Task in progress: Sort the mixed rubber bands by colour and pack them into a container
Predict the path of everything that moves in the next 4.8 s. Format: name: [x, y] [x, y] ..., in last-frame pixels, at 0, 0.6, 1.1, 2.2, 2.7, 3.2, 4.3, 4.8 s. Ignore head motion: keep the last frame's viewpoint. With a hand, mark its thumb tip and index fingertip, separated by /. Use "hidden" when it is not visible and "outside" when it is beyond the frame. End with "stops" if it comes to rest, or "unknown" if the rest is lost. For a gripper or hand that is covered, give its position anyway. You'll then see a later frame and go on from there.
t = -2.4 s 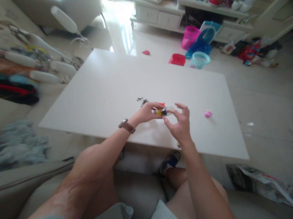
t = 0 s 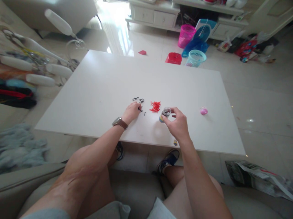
small clear glass jar: [164, 115] [163, 116] [161, 119] [159, 121] stops
large bunch of black rubber bands: [140, 108] [141, 107] [144, 109] [149, 115] [150, 116] [150, 115] [152, 118] [152, 118]
left hand: [139, 111]/[141, 111] [145, 108]/[145, 106] [152, 109]/[150, 107] [154, 119]/[155, 118] [155, 119]/[156, 119] [155, 118]/[156, 118] stops
right hand: [163, 116]/[165, 111] [161, 118]/[163, 114] [160, 120]/[161, 116] [158, 122]/[158, 120] stops

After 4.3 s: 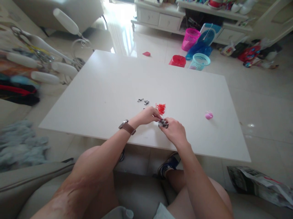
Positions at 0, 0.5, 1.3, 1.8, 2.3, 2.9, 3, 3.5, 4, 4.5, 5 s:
small clear glass jar: [164, 124] [164, 123] [164, 122] [165, 114] [163, 111] [164, 117] [164, 116] [168, 114] [177, 114] [176, 114] [174, 116]
large bunch of black rubber bands: [163, 122] [163, 122] [162, 122] [167, 113] [165, 111] [163, 117] [163, 116] [167, 114] hidden hidden hidden
small bunch of black rubber bands: hidden hidden hidden [159, 125] [159, 125] [159, 125] [159, 125] [159, 125] [159, 123] [144, 110] [140, 115]
left hand: [160, 121]/[162, 121] [160, 120]/[163, 120] [160, 117]/[163, 118] [160, 109]/[162, 108] [164, 117]/[166, 109] [164, 121]/[168, 116] [165, 121]/[169, 116] [169, 121]/[170, 116] [157, 122]/[162, 122] [144, 113]/[144, 114] [140, 114]/[137, 114]
right hand: [162, 126]/[163, 124] [162, 126]/[163, 124] [162, 125]/[162, 122] [164, 116]/[168, 112] [167, 116]/[172, 108] [162, 123]/[161, 119] [164, 121]/[162, 118] [169, 119]/[174, 108] [177, 114]/[180, 110] [176, 114]/[179, 110] [174, 115]/[176, 112]

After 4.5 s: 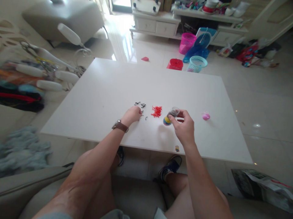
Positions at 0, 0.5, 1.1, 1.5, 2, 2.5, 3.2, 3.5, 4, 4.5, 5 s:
small clear glass jar: [171, 116] [169, 117] [169, 118] [169, 118] [169, 118] [167, 120] [165, 122] [165, 123] [165, 123] [165, 123] [164, 117]
small bunch of black rubber bands: [141, 113] [138, 118] [142, 112] [147, 117] [142, 115] [144, 117] [160, 113] [165, 120] [164, 120] [164, 120] [165, 115]
left hand: [141, 116]/[141, 116] [138, 117]/[135, 117] [140, 117]/[142, 117] [146, 119]/[146, 117] [142, 116]/[143, 116] [142, 119]/[143, 118] [160, 113]/[160, 113] [163, 120]/[165, 121] [162, 119]/[165, 120] [164, 119]/[164, 122] [158, 122]/[166, 114]
right hand: [170, 115]/[174, 112] [168, 117]/[171, 114] [168, 117]/[171, 114] [168, 118]/[171, 115] [167, 118]/[170, 115] [166, 119]/[169, 116] [164, 124]/[165, 121] [164, 125]/[165, 121] [164, 125]/[164, 122] [163, 125]/[164, 122] [161, 120]/[164, 115]

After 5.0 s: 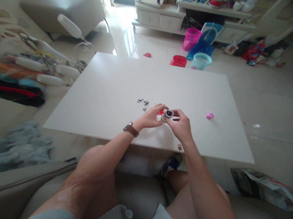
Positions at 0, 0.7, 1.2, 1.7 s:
small clear glass jar: [168, 116] [132, 96] [118, 92] [113, 94]
left hand: [162, 120]/[170, 112] [138, 98]/[133, 94] [123, 91]/[119, 88] [118, 92]/[114, 90]
right hand: [165, 118]/[168, 113] [153, 119]/[152, 117] [146, 109]/[144, 100] [146, 107]/[144, 106]

